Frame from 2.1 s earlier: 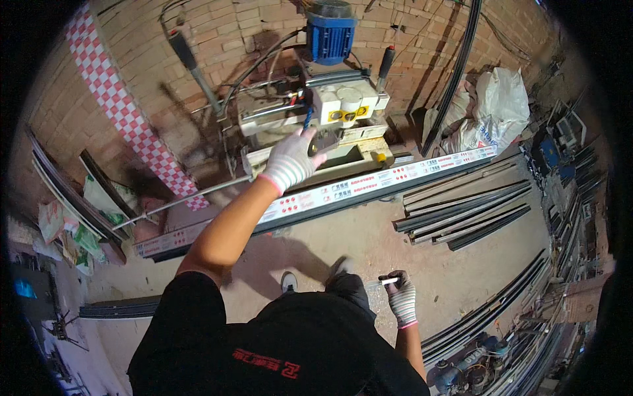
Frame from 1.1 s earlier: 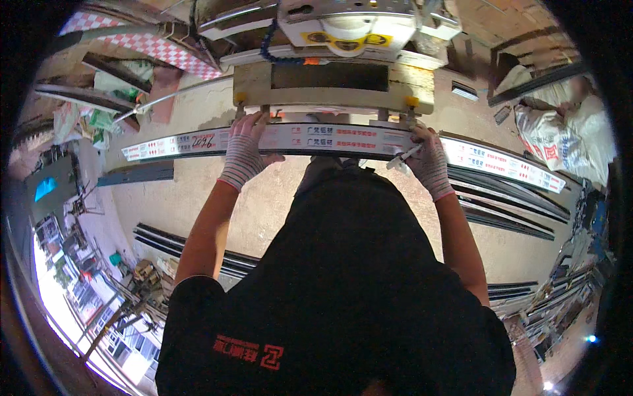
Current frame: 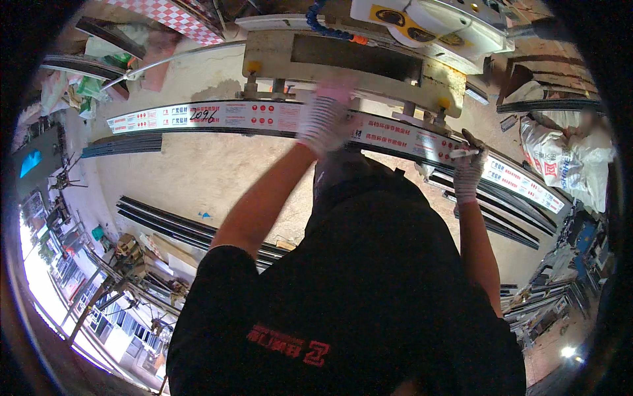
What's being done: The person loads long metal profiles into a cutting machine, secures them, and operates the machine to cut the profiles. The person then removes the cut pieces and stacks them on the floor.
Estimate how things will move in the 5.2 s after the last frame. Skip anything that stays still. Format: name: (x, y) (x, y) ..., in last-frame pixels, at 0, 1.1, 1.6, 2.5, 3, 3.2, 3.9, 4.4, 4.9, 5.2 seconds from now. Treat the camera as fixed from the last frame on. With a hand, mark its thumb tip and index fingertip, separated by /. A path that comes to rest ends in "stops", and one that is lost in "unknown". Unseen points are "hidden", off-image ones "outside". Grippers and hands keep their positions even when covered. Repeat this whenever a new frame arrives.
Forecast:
long metal profile with white printed film: (351, 127) (352, 124) (374, 144) (368, 159) (358, 164) (359, 165) (360, 162) (360, 161) (364, 157) (371, 156)
white marker pen: (462, 153) (440, 161) (454, 179) (466, 191) (446, 199) (445, 197) (441, 196) (440, 197) (441, 200) (396, 193)
left hand: (359, 114)/(350, 86) (290, 126)/(285, 86) (315, 138)/(308, 115) (320, 146)/(303, 126) (322, 147)/(301, 126) (321, 150)/(300, 127) (320, 151)/(300, 127) (322, 150)/(302, 127) (320, 149)/(302, 127) (327, 145)/(309, 129)
right hand: (466, 146)/(473, 138) (434, 155)/(450, 140) (452, 177)/(467, 163) (453, 188)/(454, 183) (430, 198)/(439, 192) (427, 199)/(438, 191) (425, 195)/(435, 190) (426, 190)/(432, 189) (420, 200)/(428, 191) (380, 193)/(381, 184)

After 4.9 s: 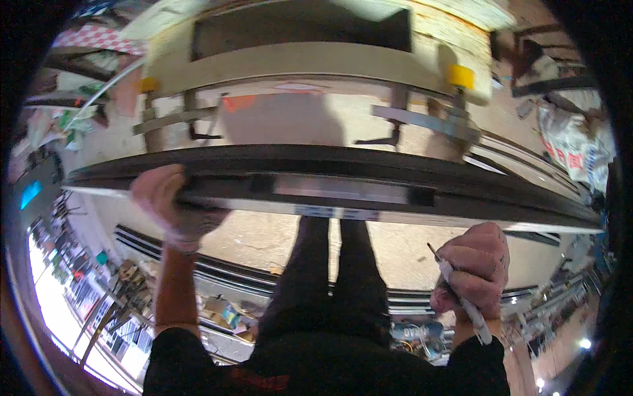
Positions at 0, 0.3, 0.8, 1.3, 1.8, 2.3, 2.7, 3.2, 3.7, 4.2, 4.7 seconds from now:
long metal profile with white printed film: (336, 185) (314, 182) (288, 173) (288, 173) (285, 172) (284, 173) (288, 171) (301, 186) (309, 167) (303, 152) (293, 164)
white marker pen: (462, 295) (362, 297) (315, 279) (312, 272) (307, 270) (305, 270) (317, 274) (478, 224) (468, 197) (463, 169) (445, 221)
left hand: (234, 200)/(182, 175) (234, 197)/(189, 178) (227, 191)/(196, 174) (222, 190)/(198, 173) (223, 194)/(203, 175) (222, 191)/(199, 175) (227, 187)/(197, 170) (246, 187)/(194, 145) (230, 186)/(192, 123) (238, 182)/(204, 124) (226, 157)/(187, 87)
right hand: (419, 291)/(436, 281) (337, 283)/(327, 285) (282, 283)/(303, 262) (283, 270)/(304, 253) (282, 273)/(300, 255) (280, 273)/(299, 254) (281, 280)/(302, 252) (433, 212)/(489, 177) (435, 203)/(466, 159) (431, 184)/(459, 134) (429, 211)/(459, 201)

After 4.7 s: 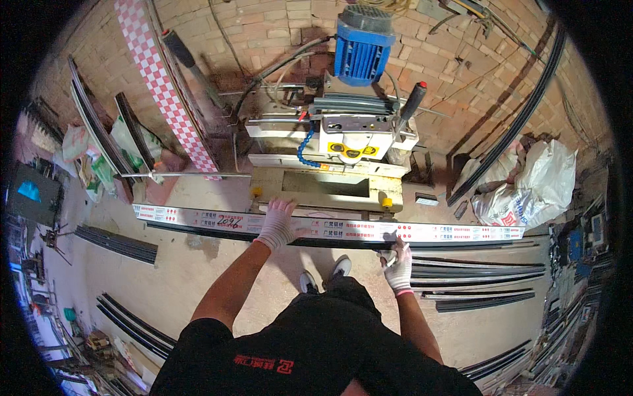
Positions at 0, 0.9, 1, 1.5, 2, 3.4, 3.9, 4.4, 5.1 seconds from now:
long metal profile with white printed film: (334, 230) (348, 228) (347, 228) (342, 230) (336, 234) (336, 234) (337, 234) (337, 229) (341, 235)
metal mortise lock body: (356, 124) (331, 150) (325, 177) (340, 236) (337, 236) (338, 229) (338, 232) (339, 235) (340, 240)
white marker pen: (392, 260) (417, 248) (415, 249) (393, 234) (375, 244) (381, 229) (382, 230) (380, 224) (383, 252)
left hand: (306, 229)/(295, 200) (316, 169)/(310, 139) (313, 197)/(305, 167) (328, 248)/(325, 224) (312, 236)/(312, 218) (311, 219)/(311, 218) (308, 227)/(305, 227) (313, 235)/(305, 229) (314, 244)/(305, 236)
right hand: (384, 260)/(394, 248) (414, 239)/(422, 228) (411, 239)/(419, 228) (389, 226)/(393, 212) (371, 238)/(371, 224) (375, 229)/(370, 223) (371, 228)/(367, 226) (369, 231)/(369, 222) (374, 246)/(375, 236)

